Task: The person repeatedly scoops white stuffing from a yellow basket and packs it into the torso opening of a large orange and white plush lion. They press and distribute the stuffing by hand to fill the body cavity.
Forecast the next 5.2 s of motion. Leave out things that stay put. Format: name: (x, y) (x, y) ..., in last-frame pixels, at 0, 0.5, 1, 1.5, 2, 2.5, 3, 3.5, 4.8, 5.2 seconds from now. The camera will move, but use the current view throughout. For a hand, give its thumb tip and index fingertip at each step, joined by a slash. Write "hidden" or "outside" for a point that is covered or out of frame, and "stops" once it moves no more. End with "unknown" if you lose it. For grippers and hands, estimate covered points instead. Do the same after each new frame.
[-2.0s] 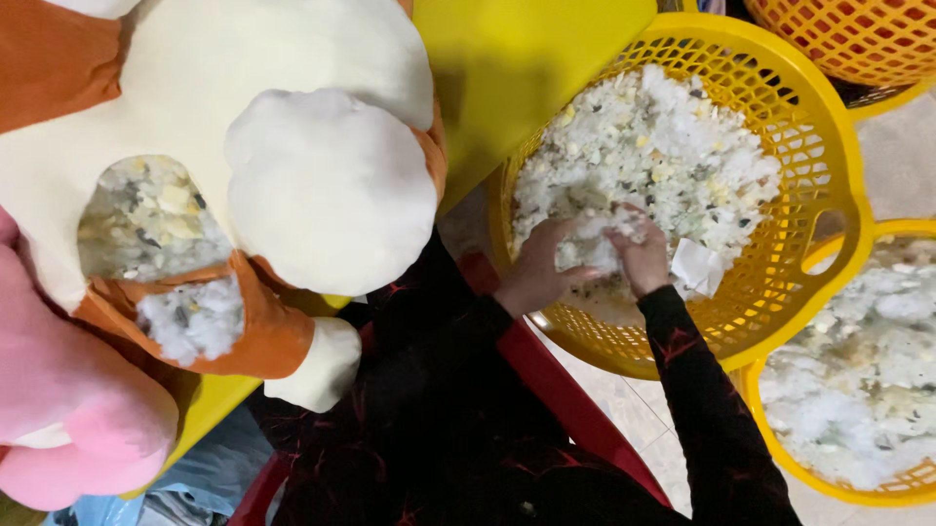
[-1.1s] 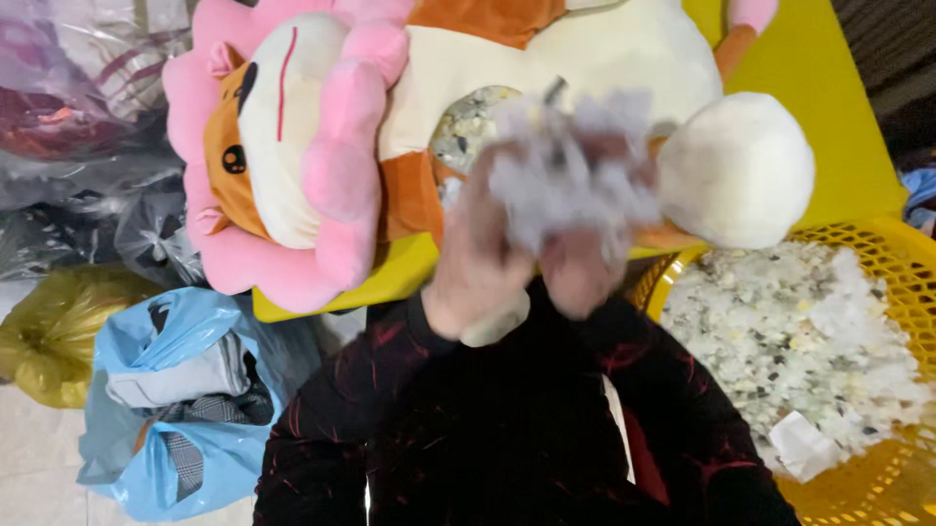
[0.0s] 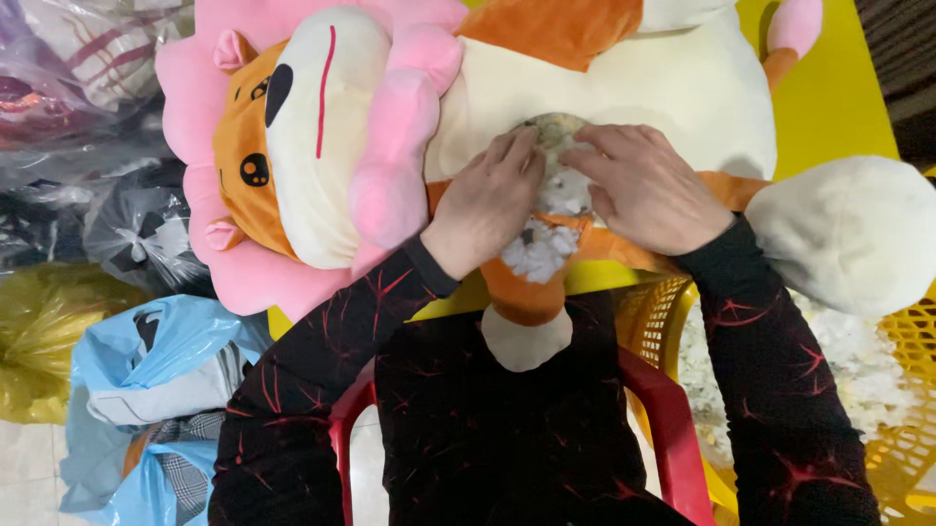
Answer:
orange and white plush lion: (512, 139) (513, 139) (513, 126) (505, 117) (505, 155) stops
handful of white stuffing: (563, 175) (561, 167) (527, 157) (527, 134) hidden hidden hidden hidden hidden hidden
handful of white stuffing: hidden hidden hidden hidden hidden hidden hidden (767, 367) (828, 438) (595, 181)
left hand: (521, 195)/(529, 166) (538, 206)/(536, 165) (481, 119)/(492, 60) (484, 120)/(488, 79) (681, 337)/(704, 314) (760, 416)/(812, 397) (768, 415)/(809, 385) (784, 385)/(774, 325) (827, 436)/(855, 408) (553, 209)/(588, 162)
right hand: (595, 194)/(572, 166) (576, 190)/(567, 164) (543, 141)/(540, 129) (530, 177)/(524, 163) (690, 314)/(681, 288) (680, 416)/(697, 377) (685, 328)/(720, 296) (753, 374)/(769, 356) (808, 452)/(780, 415) (617, 284)/(689, 195)

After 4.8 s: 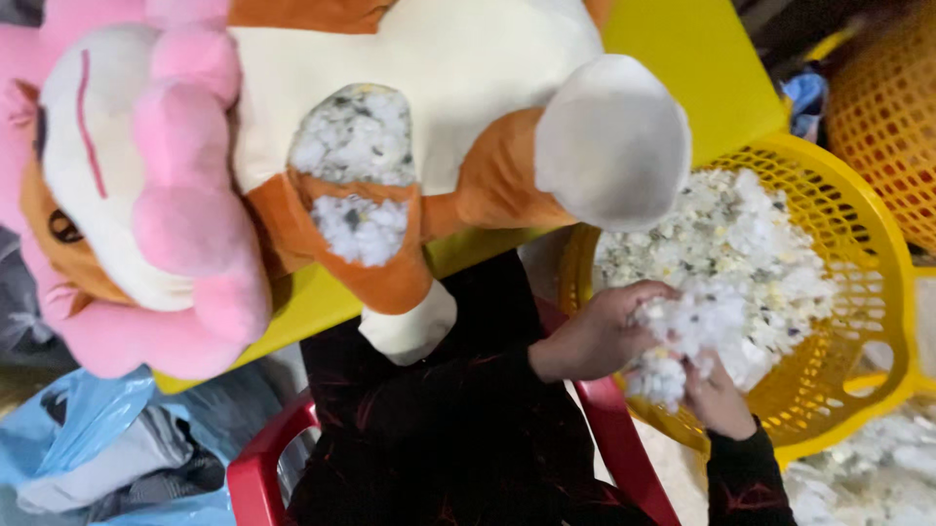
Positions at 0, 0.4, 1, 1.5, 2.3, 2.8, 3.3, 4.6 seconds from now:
orange and white plush lion: (322, 146) (322, 146) (316, 113) (342, 113) (335, 115) (350, 109) (346, 106) (359, 107)
handful of white stuffing: (684, 336) (338, 131) (314, 117) (347, 115) (336, 100) hidden hidden hidden
left hand: (661, 334)/(680, 301) (311, 170)/(320, 112) (292, 174)/(296, 110) (348, 179)/(336, 146) (313, 120)/(277, 62) (273, 76)/outside (206, 62)/outside (232, 79)/(224, 75)
right hand: (682, 355)/(663, 326) (395, 233)/(417, 124) (353, 137)/(321, 62) (365, 166)/(345, 122) (354, 125)/outside (353, 124)/outside (318, 151)/(317, 78) (267, 156)/(295, 147)

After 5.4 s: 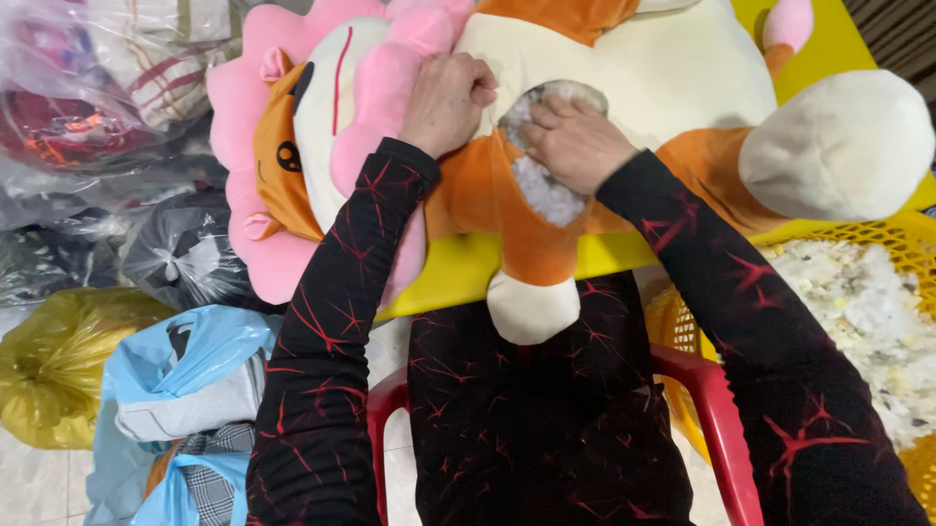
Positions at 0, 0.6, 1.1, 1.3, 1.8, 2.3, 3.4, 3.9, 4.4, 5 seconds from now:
orange and white plush lion: (519, 124) (524, 123) (498, 136) (475, 135) (475, 135) (475, 135) (475, 135) (475, 135) (479, 100) (488, 112)
handful of white stuffing: hidden hidden hidden hidden hidden (814, 367) (870, 370) (922, 367) (510, 110) (510, 144)
left hand: (488, 92)/(483, 89) (579, 148)/(575, 114) (613, 180)/(594, 140) (692, 207)/(690, 182) (862, 403)/(854, 391) (861, 405)/(852, 396) (882, 392)/(873, 301) (882, 400)/outside (524, 112)/(521, 27) (495, 124)/(510, 75)
right hand: (546, 157)/(544, 141) (647, 152)/(617, 144) (837, 313)/(810, 291) (877, 366)/(893, 325) (815, 438)/(863, 407) (823, 373)/(842, 355) (888, 408)/(878, 382) (919, 399)/(932, 364) (521, 163)/(511, 111) (514, 151)/(520, 120)

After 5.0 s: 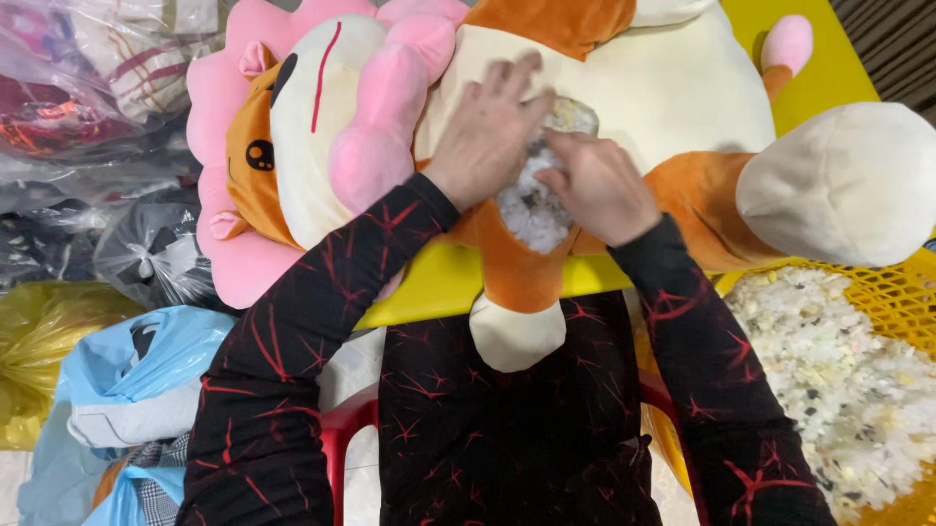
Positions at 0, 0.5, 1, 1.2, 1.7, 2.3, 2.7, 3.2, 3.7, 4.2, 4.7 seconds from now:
handful of white stuffing: (538, 168) (523, 164) (490, 176) (504, 171) hidden hidden hidden hidden hidden hidden hidden
left hand: (524, 147)/(542, 100) (495, 183)/(505, 169) (484, 209)/(448, 195) (476, 199)/(470, 183) (460, 154)/(456, 151) (457, 159)/(462, 153) (469, 212)/(506, 151) (474, 189)/(477, 164) (469, 201)/(503, 183) (458, 198)/(478, 192) (527, 186)/(549, 169)
right hand: (542, 176)/(550, 145) (541, 171)/(531, 141) (507, 189)/(493, 175) (514, 167)/(500, 141) (467, 214)/(474, 188) (509, 209)/(501, 157) (573, 255)/(538, 168) (578, 208)/(569, 167) (586, 220)/(552, 157) (589, 266)/(630, 230) (623, 224)/(598, 180)

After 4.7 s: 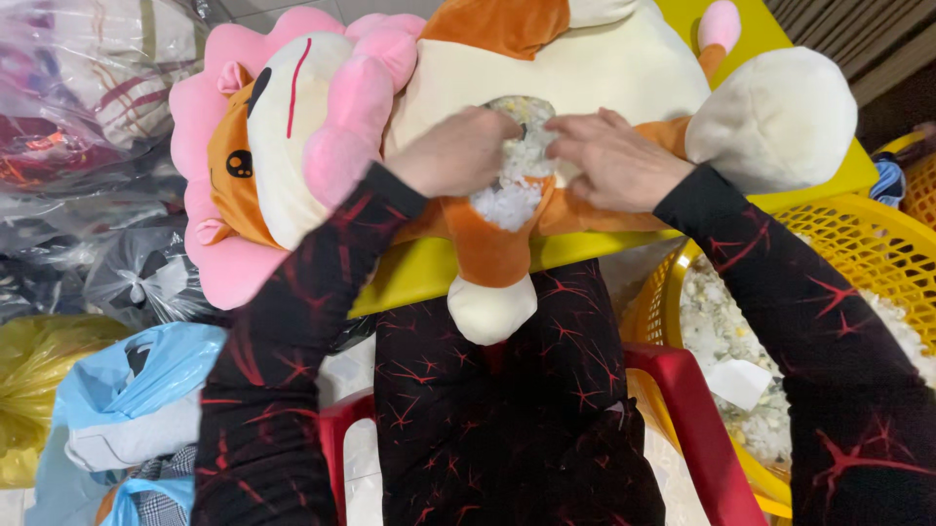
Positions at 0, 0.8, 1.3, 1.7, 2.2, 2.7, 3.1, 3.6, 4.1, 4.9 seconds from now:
orange and white plush lion: (475, 131) (450, 134) (463, 133) (471, 132) (462, 131) (460, 121) (458, 113) (464, 127) (470, 127) (482, 148)
left hand: (486, 166)/(506, 150) (559, 217)/(526, 127) (541, 237)/(549, 220) (556, 216)/(541, 176) (530, 251)/(517, 176) (517, 235)/(511, 206) (524, 146)/(503, 89) (453, 88)/(449, 14) (463, 100)/(445, 18) (457, 25)/(445, 38)
right hand: (578, 193)/(550, 155) (579, 239)/(563, 136) (595, 232)/(582, 130) (596, 238)/(577, 138) (565, 223)/(537, 168) (559, 235)/(560, 196) (531, 146)/(546, 83) (506, 119)/(536, 49) (529, 95)/(532, 22) (510, 37)/outside

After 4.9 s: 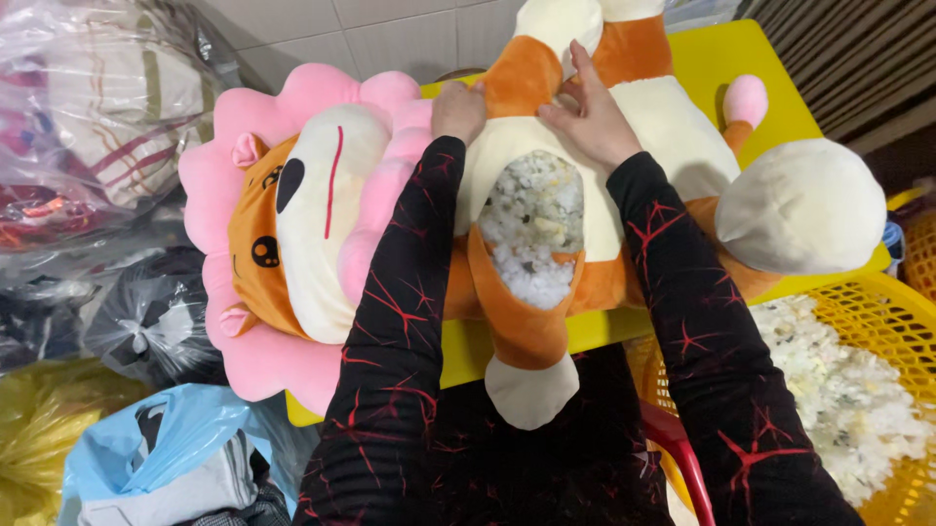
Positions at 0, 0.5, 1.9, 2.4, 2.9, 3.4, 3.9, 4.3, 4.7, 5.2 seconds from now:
orange and white plush lion: (505, 197) (492, 215) (492, 215) (492, 215) (492, 215) (478, 215) (479, 205) (479, 202) (483, 196) (487, 201)
handful of white stuffing: hidden hidden (795, 388) (862, 458) (583, 282) (501, 229) (493, 217) (495, 210) hidden hidden
left hand: (480, 79)/(466, 89) (531, 178)/(516, 133) (790, 389)/(772, 344) (824, 397)/(828, 394) (524, 278)/(539, 236) (490, 237)/(487, 231) (466, 221)/(461, 184) (460, 187)/(445, 125) (444, 136)/(431, 64) (483, 126)/(449, 59)
right hand: (543, 106)/(578, 37) (733, 456)/(704, 409) (814, 400)/(830, 388) (886, 472)/(900, 454) (604, 295)/(622, 276) (516, 265)/(489, 226) (504, 254)/(518, 146) (519, 165)/(522, 99) (515, 181)/(517, 109) (525, 189)/(537, 117)

